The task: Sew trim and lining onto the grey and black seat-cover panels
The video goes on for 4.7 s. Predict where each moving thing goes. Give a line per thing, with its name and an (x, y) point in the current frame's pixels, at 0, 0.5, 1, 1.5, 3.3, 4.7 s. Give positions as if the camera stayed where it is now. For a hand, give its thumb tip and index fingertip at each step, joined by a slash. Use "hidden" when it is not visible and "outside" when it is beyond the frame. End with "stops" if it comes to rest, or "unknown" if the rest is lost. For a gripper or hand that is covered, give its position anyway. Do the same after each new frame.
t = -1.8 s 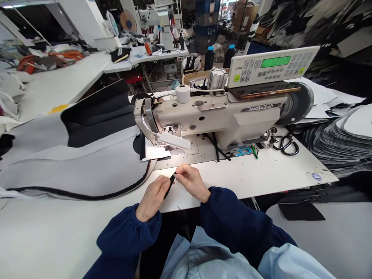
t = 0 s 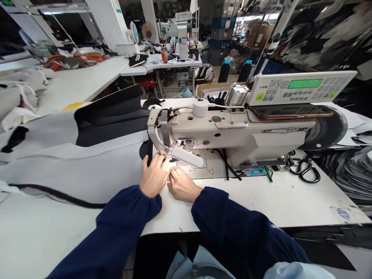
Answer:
grey and black seat cover: (78, 151) (79, 148) (77, 149) (69, 151) (16, 274) (77, 223)
short black elastic strip: (172, 161) (170, 163) (168, 163) (163, 151) hidden hidden
left hand: (165, 167)/(170, 159) (158, 165)/(169, 158) (158, 165)/(166, 157) (153, 142)/(152, 142) unknown
right hand: (168, 183)/(169, 174) (166, 182)/(167, 173) (168, 181)/(167, 174) (170, 178)/(167, 177) (140, 191)/(143, 188) (147, 197)/(147, 195)

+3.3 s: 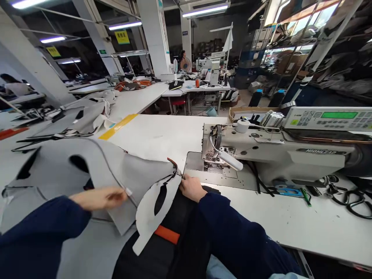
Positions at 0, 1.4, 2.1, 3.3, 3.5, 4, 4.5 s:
grey and black seat cover: (108, 217) (142, 194) (140, 196) (140, 189) (139, 190) (141, 190) (142, 190)
right hand: (180, 184)/(181, 183) (187, 189)/(185, 188) (200, 184)/(197, 176) (182, 173)/(187, 168) (184, 175)/(188, 171) (192, 175)/(190, 174) (197, 176)/(194, 171)

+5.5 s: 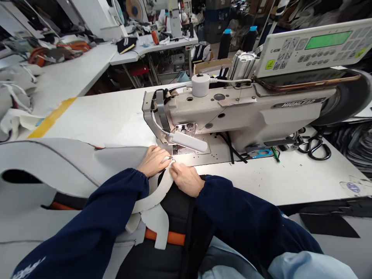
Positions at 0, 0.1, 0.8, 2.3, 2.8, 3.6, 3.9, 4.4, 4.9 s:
grey and black seat cover: (87, 205) (89, 204) (92, 197) (95, 195) (99, 195) (91, 201) (96, 194) (105, 177) (107, 167)
left hand: (170, 159)/(168, 161) (170, 159)/(169, 160) (168, 154)/(165, 155) (176, 170)/(177, 159) (164, 153)/(172, 154) (173, 163)/(175, 161) (171, 163)/(177, 163) (167, 158)/(173, 162) (171, 158)/(174, 161)

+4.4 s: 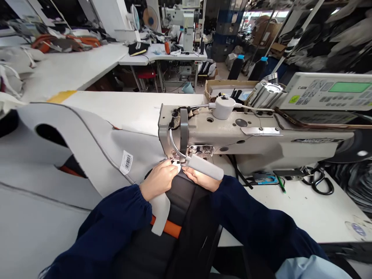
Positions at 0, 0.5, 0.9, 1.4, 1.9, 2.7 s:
grey and black seat cover: (96, 190) (100, 178) (95, 186) (84, 197) (94, 179) (101, 178)
left hand: (169, 172)/(174, 177) (174, 173)/(176, 177) (170, 176)/(177, 175) (174, 174)/(180, 172) (174, 170)/(181, 169) (177, 171)/(178, 175)

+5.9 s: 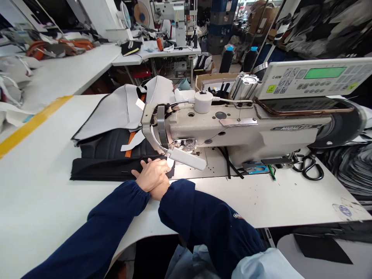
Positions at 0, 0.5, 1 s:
left hand: (158, 165)/(149, 159) (163, 166)/(157, 157) (171, 175)/(171, 174)

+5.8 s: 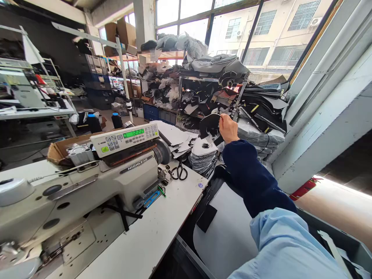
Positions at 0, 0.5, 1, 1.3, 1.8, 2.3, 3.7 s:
curved black and grey fabric piece: (209, 125) outside hidden outside outside outside outside

